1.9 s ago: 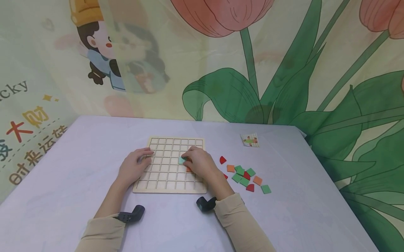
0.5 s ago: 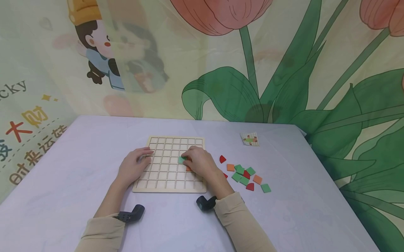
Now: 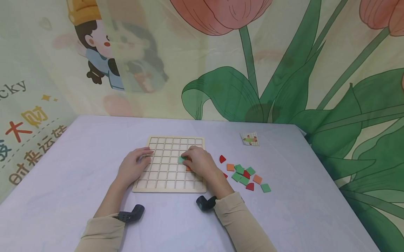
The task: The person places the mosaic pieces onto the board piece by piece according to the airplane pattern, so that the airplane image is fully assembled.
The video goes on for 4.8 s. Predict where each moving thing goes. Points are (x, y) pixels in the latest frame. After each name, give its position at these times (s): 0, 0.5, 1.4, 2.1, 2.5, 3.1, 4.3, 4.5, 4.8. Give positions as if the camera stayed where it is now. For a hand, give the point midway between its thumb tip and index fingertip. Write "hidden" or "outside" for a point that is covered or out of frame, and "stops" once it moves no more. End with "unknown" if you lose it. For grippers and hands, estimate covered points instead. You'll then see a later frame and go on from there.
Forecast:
green square tile: (250, 171) (250, 171) (250, 171) (250, 171) (250, 171) (250, 171) (249, 168) (245, 163) (241, 160)
right hand: (181, 160) (181, 160) (184, 161) (215, 147) (239, 145) (251, 160) (247, 168) (244, 164) (241, 160)

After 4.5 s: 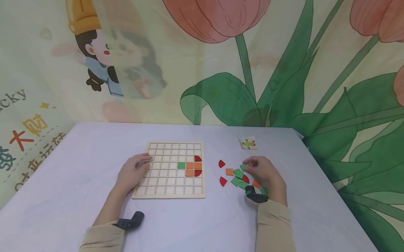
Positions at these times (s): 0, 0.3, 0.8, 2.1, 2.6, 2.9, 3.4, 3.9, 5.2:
green square tile: (244, 167) (240, 164) (238, 163) (232, 160) (227, 158) (224, 155) (217, 154) (208, 156) (187, 164)
right hand: (243, 167) (240, 163) (238, 163) (233, 159) (228, 157) (225, 155) (219, 153) (208, 155) (188, 163)

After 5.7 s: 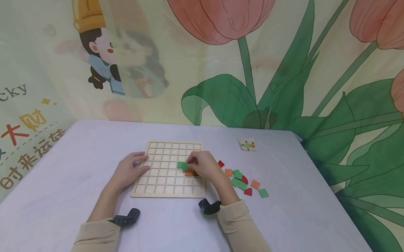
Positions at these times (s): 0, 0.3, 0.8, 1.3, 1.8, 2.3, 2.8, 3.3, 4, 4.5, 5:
right hand: (185, 166) (183, 167) (183, 169) (182, 170) (183, 171) stops

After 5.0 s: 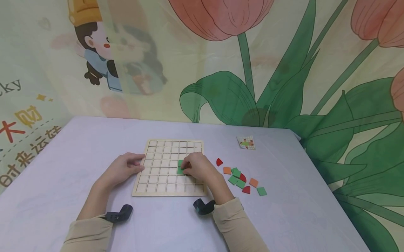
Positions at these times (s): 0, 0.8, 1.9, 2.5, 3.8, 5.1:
right hand: (180, 172) (187, 163) (212, 152) (221, 153) (197, 162) (234, 169)

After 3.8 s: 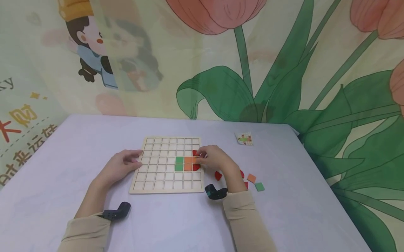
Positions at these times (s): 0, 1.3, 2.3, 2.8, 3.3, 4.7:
green square tile: hidden (234, 168) (232, 157) (218, 150) (196, 147) (172, 159)
right hand: (195, 159) (232, 166) (231, 155) (217, 147) (197, 145) (171, 158)

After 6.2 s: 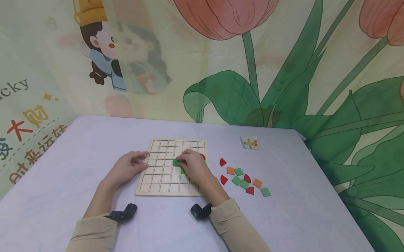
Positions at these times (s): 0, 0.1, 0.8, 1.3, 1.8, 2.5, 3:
right hand: (177, 162) (177, 162) (177, 162) (177, 163) (176, 166) (180, 161) (199, 147)

